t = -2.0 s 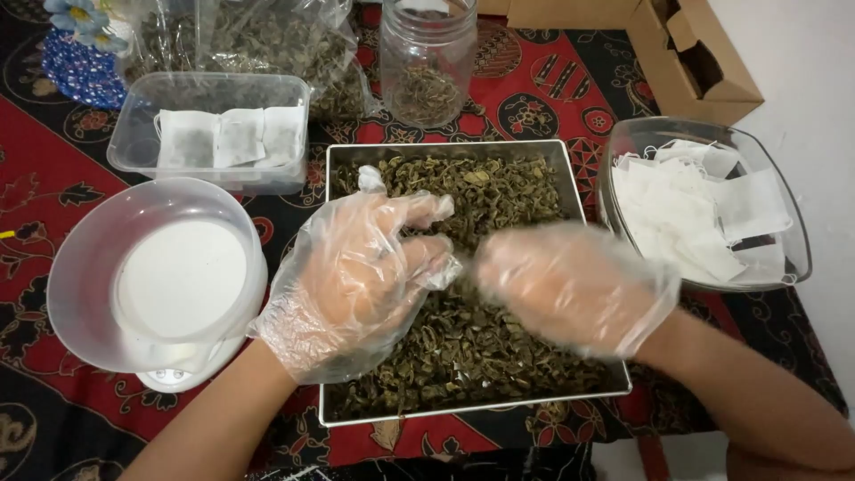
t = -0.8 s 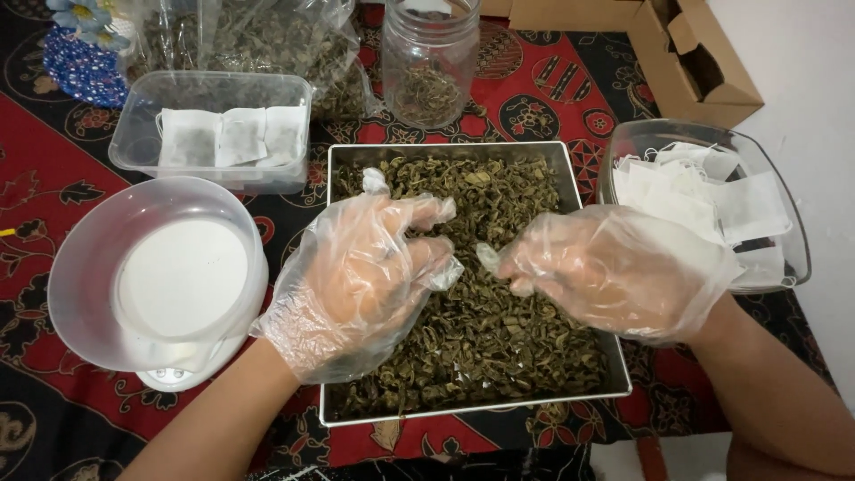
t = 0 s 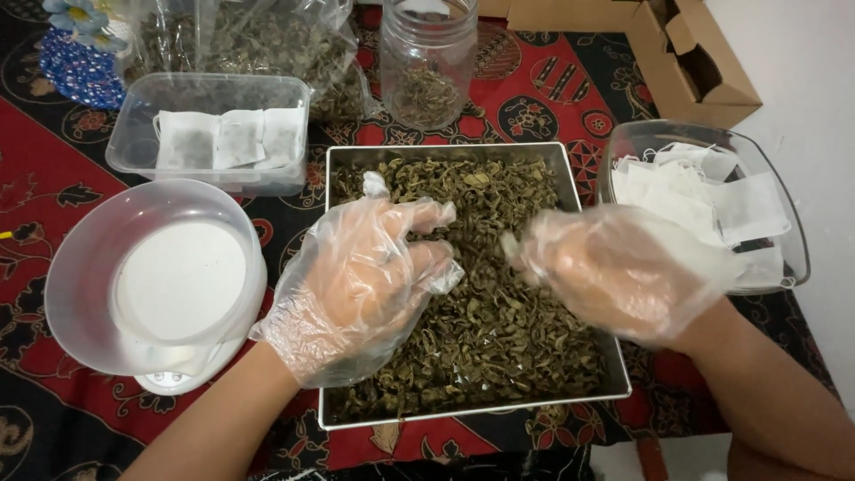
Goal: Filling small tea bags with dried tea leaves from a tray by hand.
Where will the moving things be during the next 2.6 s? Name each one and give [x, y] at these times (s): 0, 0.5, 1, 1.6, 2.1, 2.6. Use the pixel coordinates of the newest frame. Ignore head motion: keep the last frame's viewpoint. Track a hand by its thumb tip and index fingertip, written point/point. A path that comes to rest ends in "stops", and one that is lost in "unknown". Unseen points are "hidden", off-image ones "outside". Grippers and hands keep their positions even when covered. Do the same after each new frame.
left hand: [429, 275]/[446, 254] [431, 273]/[448, 252] [432, 275]/[447, 249] [420, 275]/[442, 236] [414, 224]/[415, 187] [419, 219]/[417, 191]
right hand: [593, 250]/[544, 239] [609, 259]/[546, 247] [566, 255]/[523, 254] [628, 272]/[545, 269] [538, 283]/[509, 273] [520, 295]/[485, 271]

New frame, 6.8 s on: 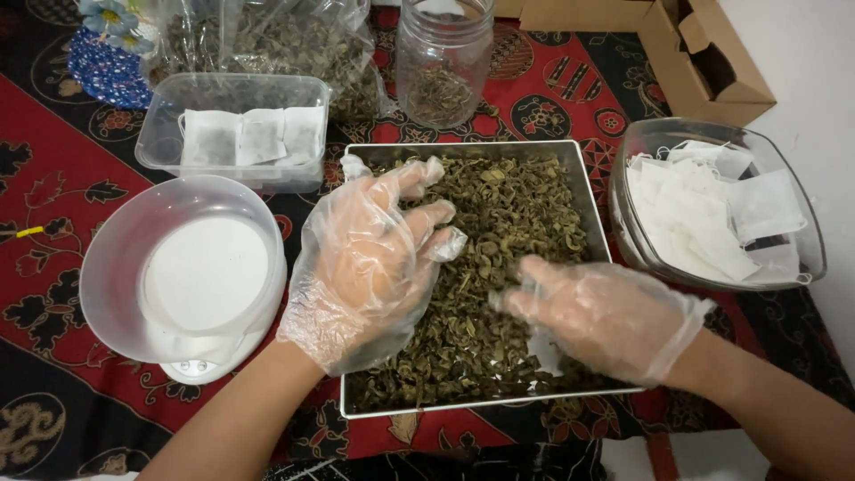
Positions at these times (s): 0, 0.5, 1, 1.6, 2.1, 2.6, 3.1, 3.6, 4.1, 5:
white drawstring tea bag: hidden hidden hidden hidden hidden [675, 150] [466, 249] [470, 249] [476, 210] [456, 231]
left hand: [423, 243]/[439, 193] [422, 203]/[438, 171] [430, 212]/[443, 184] [435, 236]/[440, 194] [438, 231]/[446, 210] [442, 259]/[448, 195] [453, 254]/[461, 233] [455, 245]/[462, 209] [453, 253]/[474, 246] [461, 264]/[470, 279]
right hand: [546, 295]/[516, 293] [575, 270]/[474, 258] [661, 189]/[630, 181] [669, 198]/[670, 201] [663, 218]/[669, 209] [713, 129]/[716, 148] [515, 262]/[481, 246] [513, 246]/[508, 239] [481, 257]/[468, 235] [482, 246]/[477, 235]

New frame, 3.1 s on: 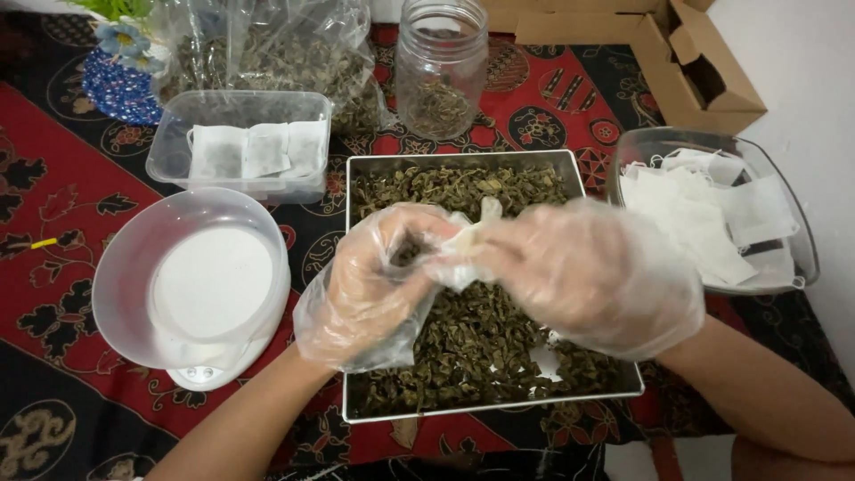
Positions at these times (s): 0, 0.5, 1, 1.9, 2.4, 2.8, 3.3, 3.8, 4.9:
white drawstring tea bag: [461, 254] [464, 254] [469, 216] [450, 236] [470, 263] [456, 260] [466, 260] [457, 246] [468, 262]
left hand: [447, 258]/[455, 238] [449, 250]/[455, 215] [448, 258]/[468, 251] [455, 268]/[464, 283] [461, 285]/[458, 288] [408, 272]/[449, 300] [459, 284]/[468, 243] [459, 255]/[455, 262] [448, 277]/[459, 269]
right hand: [509, 266]/[477, 252] [506, 251]/[502, 244] [474, 261]/[461, 241] [476, 251]/[471, 241] [485, 263]/[460, 232] [494, 278]/[470, 249] [479, 263]/[481, 251] [555, 285]/[542, 283] [518, 235]/[507, 239]

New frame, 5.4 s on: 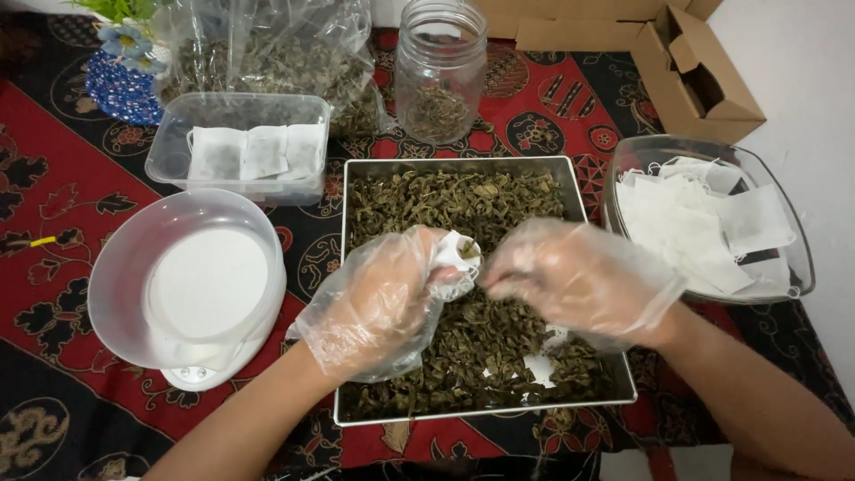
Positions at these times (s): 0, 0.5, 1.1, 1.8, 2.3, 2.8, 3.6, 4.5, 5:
white drawstring tea bag: [456, 254] [470, 277] [454, 261] [463, 279] [447, 235] [445, 233] [459, 251] [454, 252] [455, 265]
left hand: [448, 266]/[451, 285] [473, 287]/[442, 296] [447, 270]/[449, 288] [447, 278]/[471, 260] [454, 253]/[468, 246] [442, 252]/[451, 231] [452, 270]/[457, 236] [432, 289]/[467, 247] [438, 273]/[459, 257]
right hand: [508, 293]/[487, 283] [508, 274]/[500, 267] [470, 285]/[471, 257] [484, 278]/[479, 263] [526, 243]/[520, 243] [488, 296]/[473, 294] [512, 239]/[516, 234] [472, 272]/[476, 241] [477, 263]/[472, 243]

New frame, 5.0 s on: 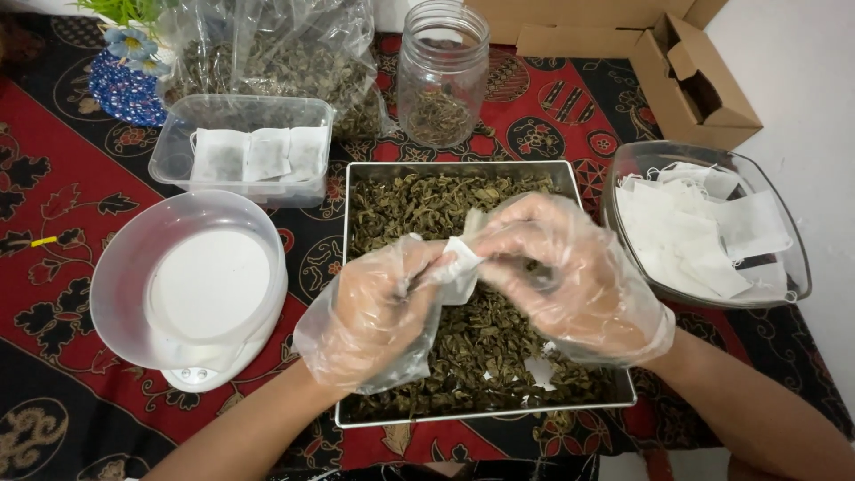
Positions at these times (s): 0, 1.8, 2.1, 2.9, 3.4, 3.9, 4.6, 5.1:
white drawstring tea bag: [457, 269] [450, 248] [459, 259] [468, 269] [456, 249] [448, 240] [466, 262] [457, 253]
left hand: [440, 276]/[461, 261] [466, 285]/[464, 249] [468, 295]/[464, 254] [450, 259]/[479, 274] [456, 278]/[457, 256] [452, 266]/[455, 247] [461, 282]/[469, 262] [451, 272]/[459, 250]
right hand: [479, 267]/[474, 248] [567, 229]/[517, 224] [528, 244]/[524, 236] [505, 269]/[505, 260] [502, 252]/[496, 254] [502, 304]/[481, 305] [490, 255]/[494, 242] [470, 280]/[480, 246]

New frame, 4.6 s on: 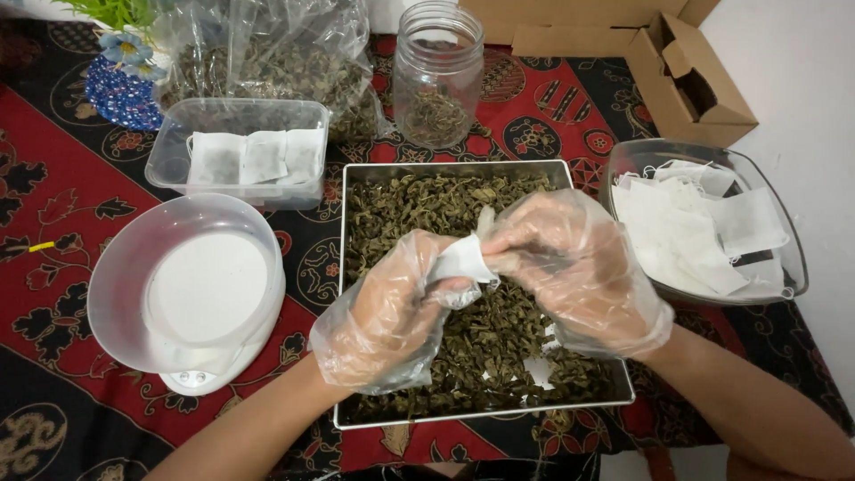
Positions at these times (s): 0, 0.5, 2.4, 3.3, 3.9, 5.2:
white drawstring tea bag: [462, 262] [453, 253] [445, 244] [462, 264] [457, 264] [439, 237]
left hand: [458, 282]/[465, 261] [448, 271]/[455, 250] [445, 271]/[449, 266] [461, 272]/[461, 269] [472, 293]/[467, 265] [450, 264]/[449, 227]
right hand: [486, 254]/[489, 241] [466, 279]/[475, 245] [497, 279]/[488, 255] [487, 244]/[481, 240] [477, 272]/[476, 246] [497, 287]/[486, 280]

